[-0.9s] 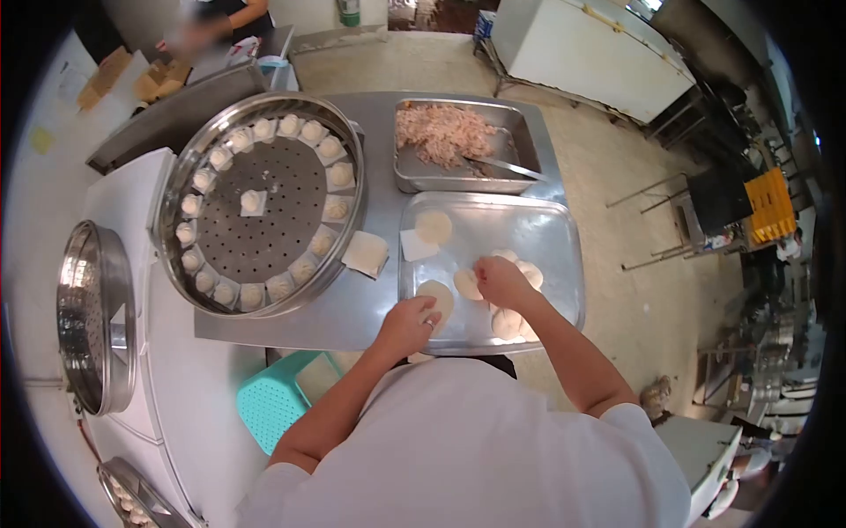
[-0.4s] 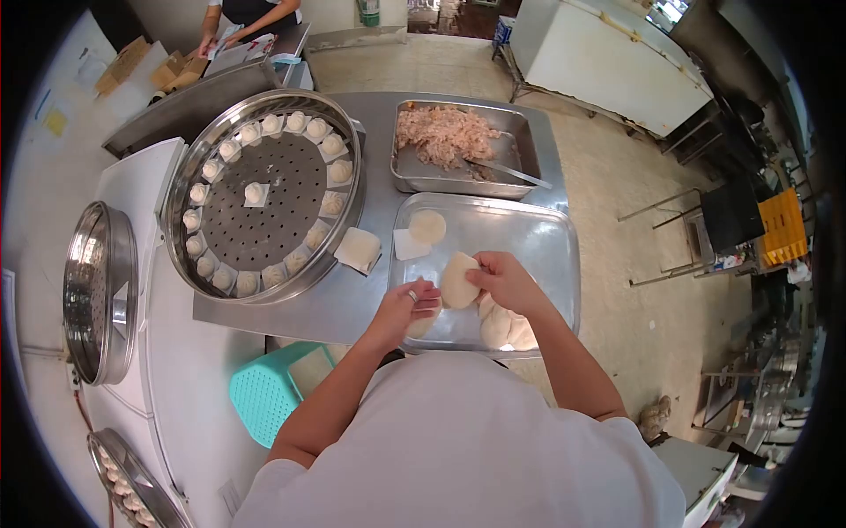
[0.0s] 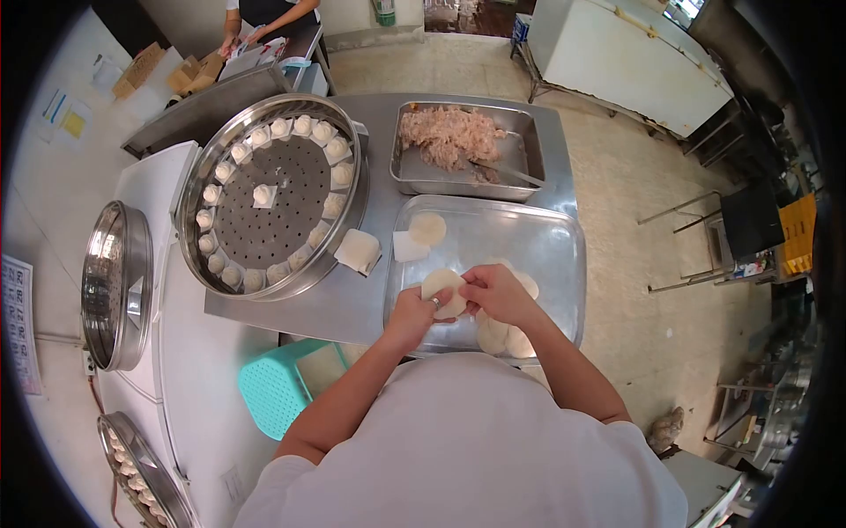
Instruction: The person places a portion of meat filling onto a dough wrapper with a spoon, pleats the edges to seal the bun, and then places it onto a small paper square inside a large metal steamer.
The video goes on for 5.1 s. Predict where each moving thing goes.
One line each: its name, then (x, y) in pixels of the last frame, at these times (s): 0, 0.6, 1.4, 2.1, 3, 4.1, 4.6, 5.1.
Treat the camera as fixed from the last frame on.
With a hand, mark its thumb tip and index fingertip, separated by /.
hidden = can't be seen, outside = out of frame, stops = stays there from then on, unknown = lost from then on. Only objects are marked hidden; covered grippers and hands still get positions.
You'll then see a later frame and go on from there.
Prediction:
round dough wrapper: (443, 293) (427, 285) (361, 304) (385, 305) (433, 291) (402, 287) (400, 287) (398, 278)
round dough wrapper: (418, 322) (418, 322) (410, 324) (451, 285) stops
metal spoon: (508, 172) (508, 172) (508, 172) (508, 172) (508, 172) (475, 154) (471, 160) (466, 167)
left hand: (448, 287)/(453, 289) (428, 281)/(432, 283) (357, 296)/(363, 292) (383, 294)/(388, 291) (426, 283)/(435, 281) (394, 271)/(416, 272) (393, 273)/(417, 277) (393, 261)/(415, 265)
right hand: (462, 288)/(459, 291) (492, 290)/(495, 274) (420, 315)/(412, 304) (466, 266)/(462, 250) (446, 280)/(445, 284) (492, 163)/(492, 165) (480, 156)/(478, 157) (491, 159)/(491, 157)

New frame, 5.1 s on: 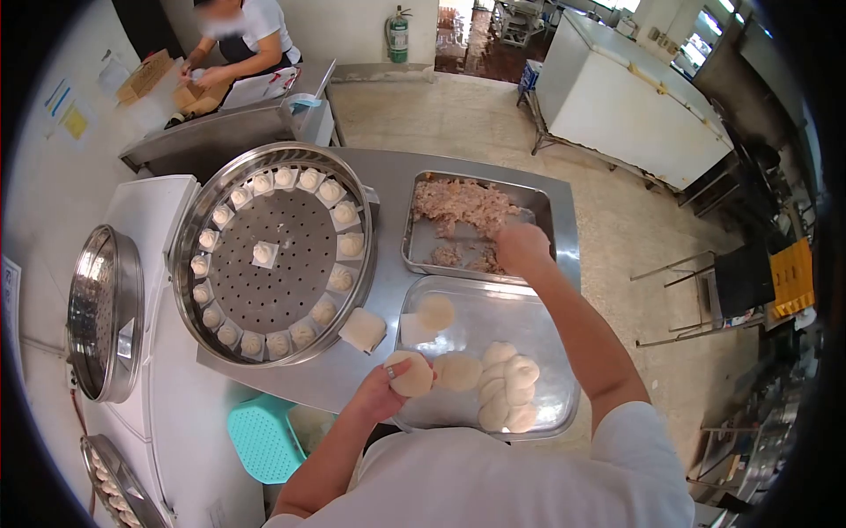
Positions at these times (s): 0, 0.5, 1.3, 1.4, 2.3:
metal spoon: (479, 252) (474, 259) (478, 262) (475, 265) (454, 254)
right hand: (507, 250)/(507, 246) (500, 261)/(497, 261) (504, 263)/(505, 262) (498, 266)/(497, 267) (477, 259)/(477, 254)

